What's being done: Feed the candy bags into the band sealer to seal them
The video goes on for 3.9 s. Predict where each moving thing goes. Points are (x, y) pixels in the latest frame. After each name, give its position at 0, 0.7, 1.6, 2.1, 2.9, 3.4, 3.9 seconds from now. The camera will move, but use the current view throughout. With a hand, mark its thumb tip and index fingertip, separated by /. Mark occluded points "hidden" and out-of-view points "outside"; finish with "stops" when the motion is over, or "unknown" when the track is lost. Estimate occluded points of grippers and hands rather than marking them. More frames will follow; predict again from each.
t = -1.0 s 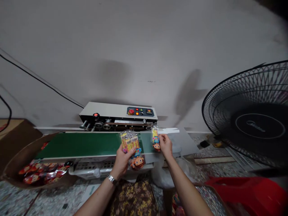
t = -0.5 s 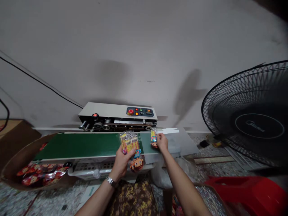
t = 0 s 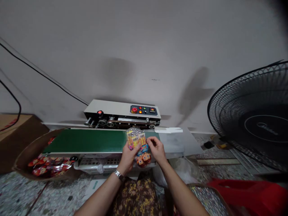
yellow and blue candy bag: (134, 137) (84, 136) hidden hidden hidden hidden hidden
yellow and blue candy bag: hidden (149, 138) (89, 136) hidden hidden hidden hidden
yellow and blue candy bag: hidden hidden hidden (155, 143) (124, 140) (102, 138) (102, 138)
right hand: (149, 141)/(148, 141) (152, 133)/(152, 131) (151, 143)/(149, 143) (161, 136)/(159, 136) (148, 138)/(146, 138) (148, 141)/(149, 143) (146, 142)/(146, 142)

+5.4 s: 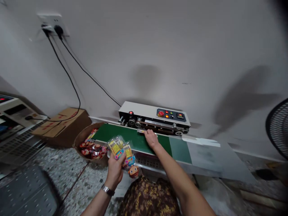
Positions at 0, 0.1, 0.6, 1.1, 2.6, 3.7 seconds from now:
bunch of yellow and blue candy bags: (123, 154) (120, 155) (151, 156) (166, 160) (163, 152) (164, 151)
yellow and blue candy bag: (143, 132) (143, 128) (182, 143) (188, 146) (122, 131) hidden
yellow and blue candy bag: hidden hidden hidden hidden (188, 146) (133, 134)
left hand: (127, 154)/(123, 148) (124, 153)/(120, 148) (154, 155)/(149, 148) (170, 160)/(164, 152) (168, 153)/(164, 148) (168, 153)/(165, 148)
right hand: (147, 134)/(145, 135) (146, 133)/(144, 132) (183, 141)/(182, 138) (186, 142)/(190, 140) (192, 140)/(190, 142) (196, 140)/(193, 142)

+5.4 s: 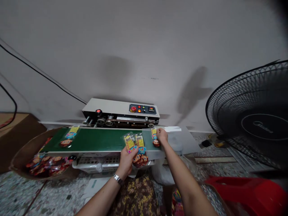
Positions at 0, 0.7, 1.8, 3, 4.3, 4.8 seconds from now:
yellow and blue candy bag: (155, 137) (114, 137) hidden hidden hidden hidden
yellow and blue candy bag: hidden (157, 137) (105, 137) hidden hidden hidden
yellow and blue candy bag: hidden hidden (150, 140) (146, 146) (142, 150) (158, 137)
yellow and blue candy bag: hidden hidden (135, 149) (135, 146) (132, 146) (130, 154)
left hand: (138, 148)/(136, 144) (138, 148)/(135, 145) (134, 143)/(135, 142) (136, 136)/(136, 137) (139, 139)/(135, 139) (131, 143)/(131, 144)
right hand: (158, 129)/(157, 131) (160, 132)/(159, 133) (153, 136)/(151, 136) (150, 142)/(148, 141) (145, 145)/(144, 143) (161, 132)/(161, 133)

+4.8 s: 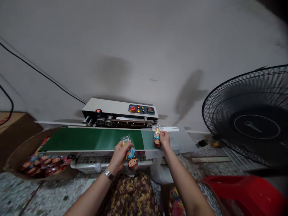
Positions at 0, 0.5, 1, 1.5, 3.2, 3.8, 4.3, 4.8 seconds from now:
yellow and blue candy bag: (157, 136) (152, 136) (126, 135) (126, 135) hidden hidden hidden hidden
yellow and blue candy bag: (130, 152) (134, 153) (136, 152) (144, 144) hidden hidden hidden hidden
left hand: (131, 142)/(130, 143) (133, 144)/(133, 143) (135, 143)/(136, 140) (135, 138)/(135, 134) (141, 170)/(138, 163) (143, 171)/(139, 165) (143, 171)/(139, 164) outside/(192, 183)
right hand: (160, 132)/(159, 132) (153, 132)/(155, 128) (137, 147)/(137, 144) (148, 142)/(147, 140) outside outside outside outside

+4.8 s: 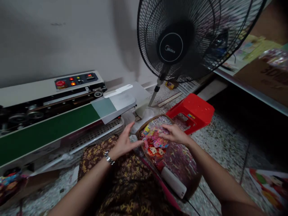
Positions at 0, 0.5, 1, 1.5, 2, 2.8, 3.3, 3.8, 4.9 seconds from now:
bunch of pink and red candy bags: (154, 143) (104, 130) (89, 123) (83, 122) (77, 123) (73, 124) (74, 124) (73, 125) (71, 124)
pink and red candy bag: hidden hidden hidden hidden (96, 106) (97, 108) (39, 127) (39, 127) hidden
pink and red candy bag: hidden hidden hidden hidden hidden hidden (91, 106) (93, 107) outside
left hand: (140, 142)/(135, 123) (106, 129)/(106, 123) (87, 121)/(88, 116) (83, 120)/(84, 114) (78, 120)/(77, 116) (74, 120)/(73, 117) (76, 119)/(75, 117) (75, 120)/(73, 117) (71, 119)/(74, 116)
right hand: (161, 136)/(159, 131) (114, 117)/(115, 109) (100, 111)/(101, 110) (92, 111)/(92, 111) (104, 99)/(106, 100) (101, 102)/(102, 100) (102, 99)/(103, 101) (101, 100)/(103, 100) (99, 101)/(100, 97)

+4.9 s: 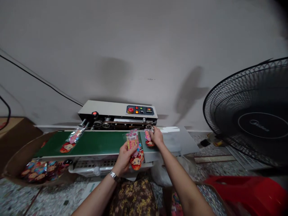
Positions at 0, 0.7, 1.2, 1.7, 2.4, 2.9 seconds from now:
pink and red candy bag: (148, 138) (104, 139) (104, 139) hidden hidden hidden
pink and red candy bag: hidden (157, 138) (139, 137) (139, 137) (139, 137) hidden
pink and red candy bag: hidden hidden hidden (158, 140) (128, 137) (128, 137)
pink and red candy bag: hidden hidden hidden (134, 151) (140, 150) (155, 139)
left hand: (138, 146)/(137, 142) (137, 147)/(135, 144) (135, 143)/(135, 140) (135, 144)/(135, 141) (136, 140)/(140, 137) (135, 146)/(137, 143)
right hand: (152, 131)/(152, 128) (161, 131)/(160, 133) (145, 136)/(145, 132) (159, 132)/(160, 133) (141, 143)/(142, 135) (153, 133)/(156, 130)

